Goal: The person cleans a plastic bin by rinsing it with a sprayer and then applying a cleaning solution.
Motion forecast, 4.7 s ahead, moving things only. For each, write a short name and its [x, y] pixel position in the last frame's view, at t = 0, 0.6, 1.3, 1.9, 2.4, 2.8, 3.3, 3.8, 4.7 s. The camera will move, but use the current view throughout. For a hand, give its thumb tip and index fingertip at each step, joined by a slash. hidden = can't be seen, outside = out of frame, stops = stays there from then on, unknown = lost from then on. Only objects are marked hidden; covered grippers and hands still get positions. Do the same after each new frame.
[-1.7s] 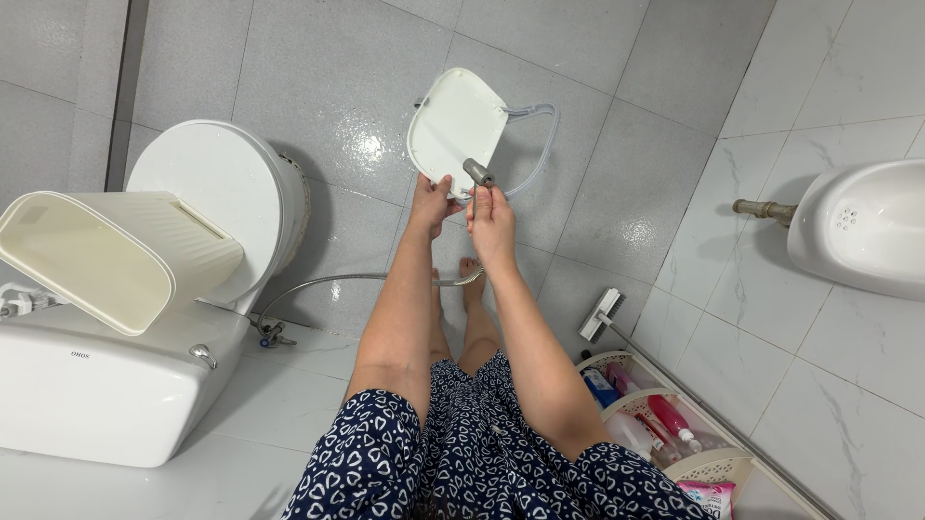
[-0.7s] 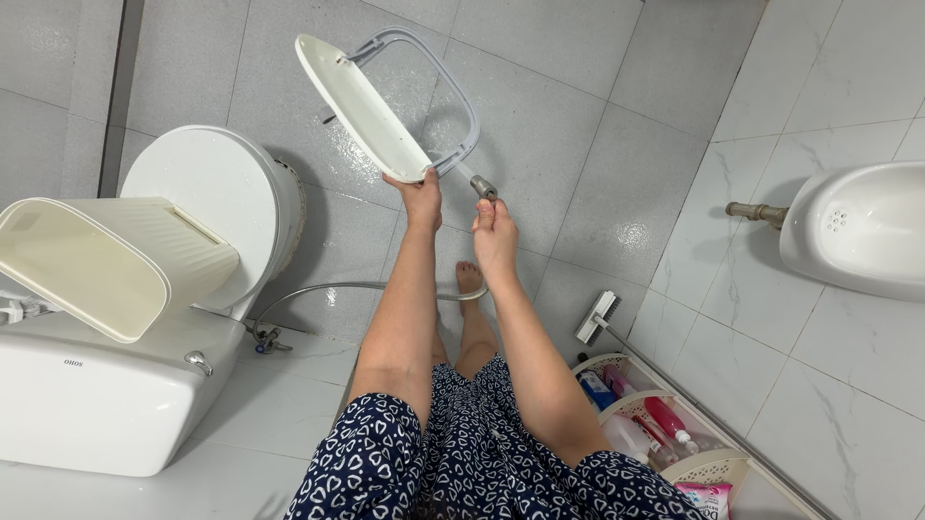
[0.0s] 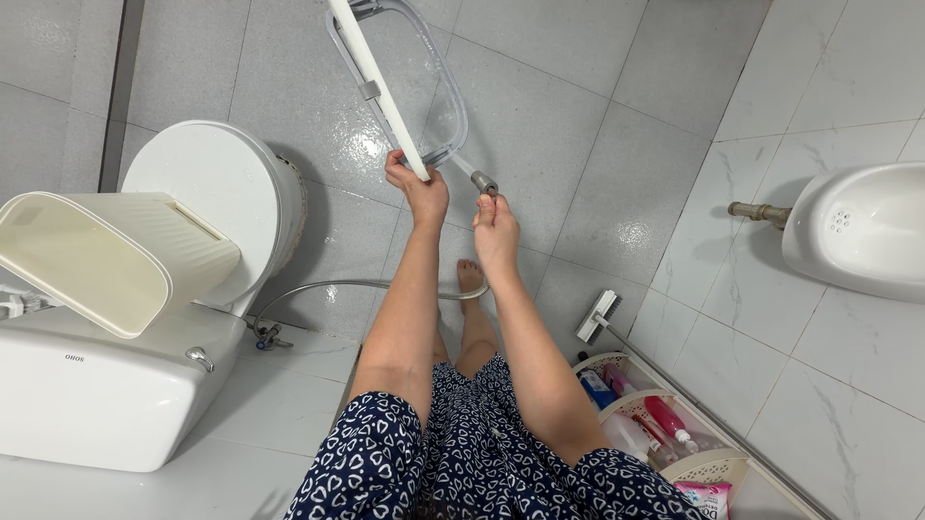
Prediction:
white bin lid with grey hinged frame: [387, 84] [391, 83] [450, 91] [482, 109] [488, 120] [446, 114] [422, 131] [421, 126] [422, 115]
metal handheld sprayer with hose: [487, 188] [490, 185] [494, 183] [536, 185] [549, 197] [520, 200] [480, 192] [473, 185] [480, 172]
left hand: [429, 172]/[402, 152] [429, 175]/[403, 150] [463, 187]/[434, 167] [435, 186]/[426, 177] [401, 184]/[397, 172] [397, 175]/[390, 164] [391, 183]/[396, 183] [409, 177]/[412, 174] [423, 170]/[415, 170]
right hand: [484, 195]/[476, 207] [487, 193]/[478, 205] [456, 185]/[469, 180] [505, 182]/[512, 179] [523, 191]/[536, 182] [498, 191]/[501, 188] [477, 192]/[474, 190] [470, 192]/[461, 198] [472, 181]/[464, 187]

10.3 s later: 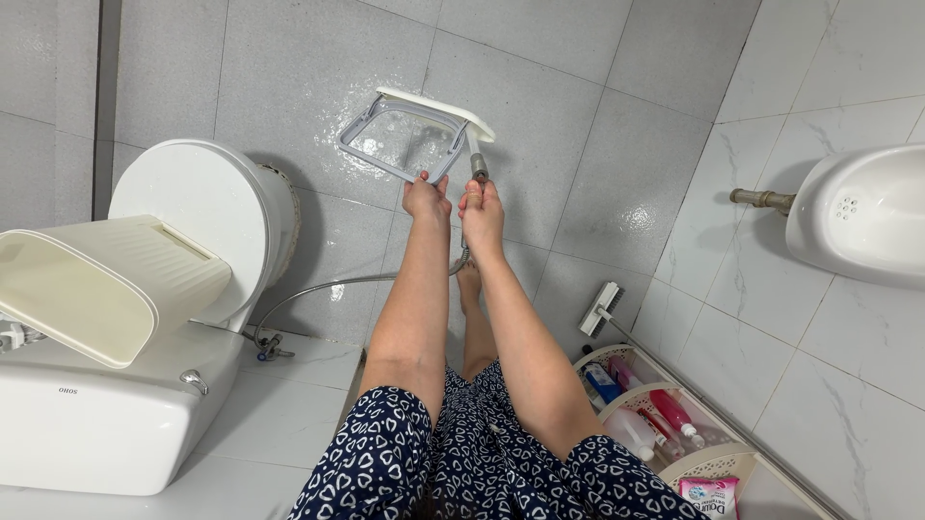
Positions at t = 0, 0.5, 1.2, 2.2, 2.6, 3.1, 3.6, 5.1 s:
white bin lid with grey hinged frame: [416, 129] [408, 121] [438, 99] [444, 112] [442, 111] [442, 112] [446, 108] [444, 116]
metal handheld sprayer with hose: [480, 173] [472, 177] [447, 179] [450, 165] [451, 164] [450, 166] [461, 167] [464, 163]
right hand: [471, 182]/[463, 189] [465, 186]/[459, 194] [445, 192]/[436, 195] [442, 179]/[434, 182] [443, 178]/[435, 181] [444, 180]/[436, 183] [452, 178]/[445, 187] [455, 175]/[448, 184]

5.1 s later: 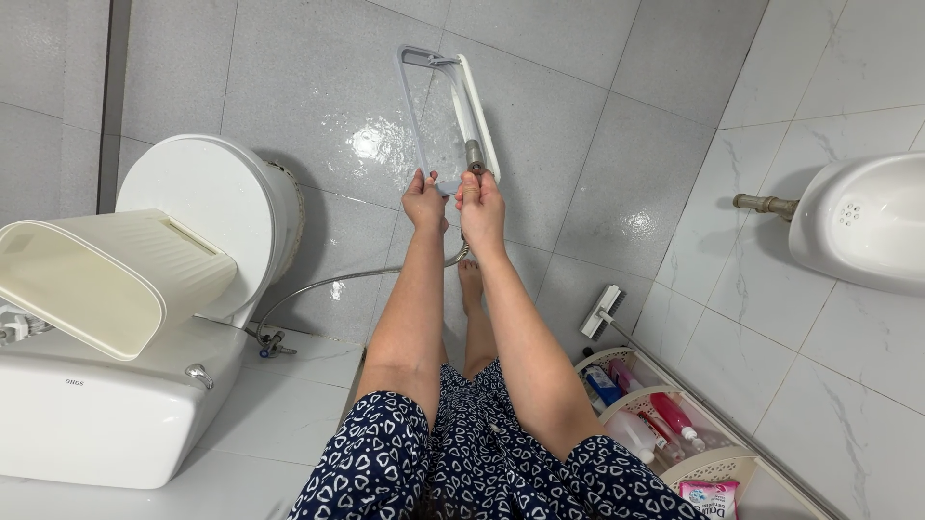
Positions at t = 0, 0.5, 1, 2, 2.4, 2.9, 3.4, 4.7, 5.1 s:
white bin lid with grey hinged frame: [454, 116] [452, 113] [415, 90] [405, 72] [407, 73] [428, 76] [415, 74] [438, 131] [433, 133]
metal handheld sprayer with hose: [476, 162] [471, 169] [462, 195] [483, 172] [488, 172] [486, 173] [484, 174] [491, 191] [484, 197]
left hand: [430, 178]/[423, 167] [427, 173]/[418, 165] [418, 149]/[413, 144] [436, 161]/[425, 145] [437, 164]/[425, 148] [440, 167]/[427, 151] [437, 164]/[428, 147] [428, 197]/[434, 190] [426, 196]/[430, 188]
right hand: [466, 173]/[458, 182] [467, 180]/[457, 185] [459, 209]/[454, 219] [478, 182]/[471, 194] [482, 181]/[472, 192] [482, 182]/[472, 195] [480, 184]/[472, 197] [485, 204]/[475, 207] [479, 210]/[471, 218]

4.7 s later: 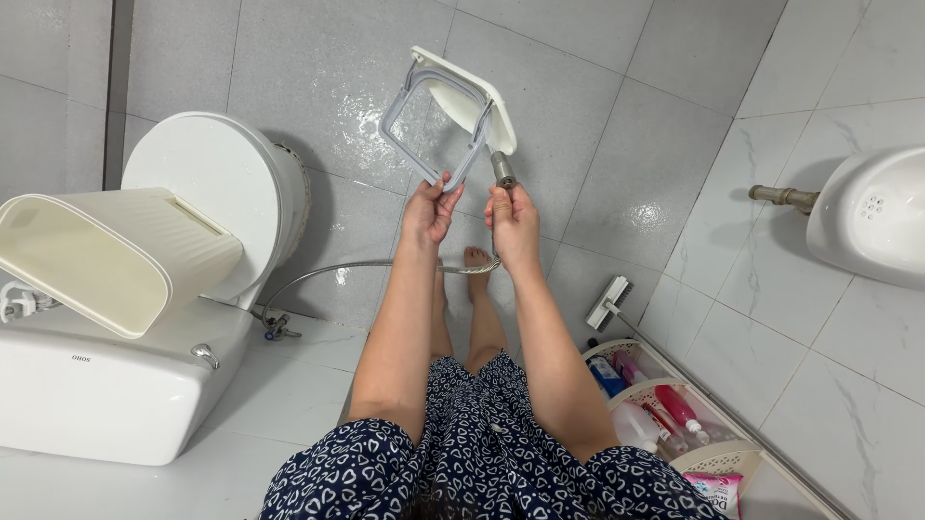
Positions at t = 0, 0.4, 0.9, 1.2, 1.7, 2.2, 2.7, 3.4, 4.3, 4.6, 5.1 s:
right hand: [498, 187]/[488, 191] [491, 194]/[482, 202] [488, 197]/[482, 209] [491, 200]/[485, 210] [498, 194]/[490, 204] stops

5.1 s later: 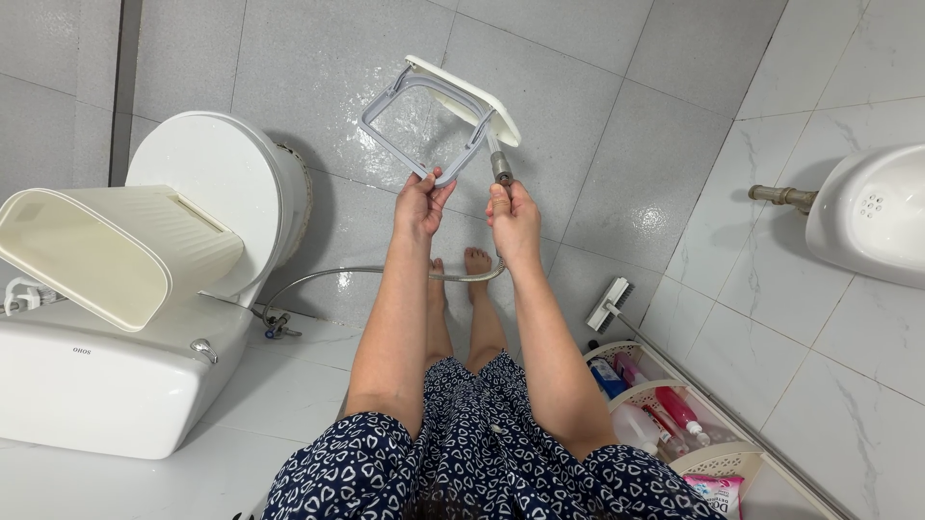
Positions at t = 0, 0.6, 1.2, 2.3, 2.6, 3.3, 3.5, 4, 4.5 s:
white bin lid with grey hinged frame: [439, 114] [440, 115] [435, 109] [434, 111] [433, 109] [427, 98] [433, 98] [439, 100] [430, 102]
metal handheld sprayer with hose: [502, 172] [502, 174] [493, 177] [497, 171] [497, 171] [485, 183] [487, 182] [513, 173] [481, 192]
right hand: [494, 185]/[489, 196] [493, 186]/[488, 198] [486, 190]/[482, 202] [490, 185]/[484, 196] [490, 184]/[484, 196] [479, 197]/[473, 205] [481, 198]/[475, 204] [504, 185]/[496, 194] [478, 206]/[467, 198]

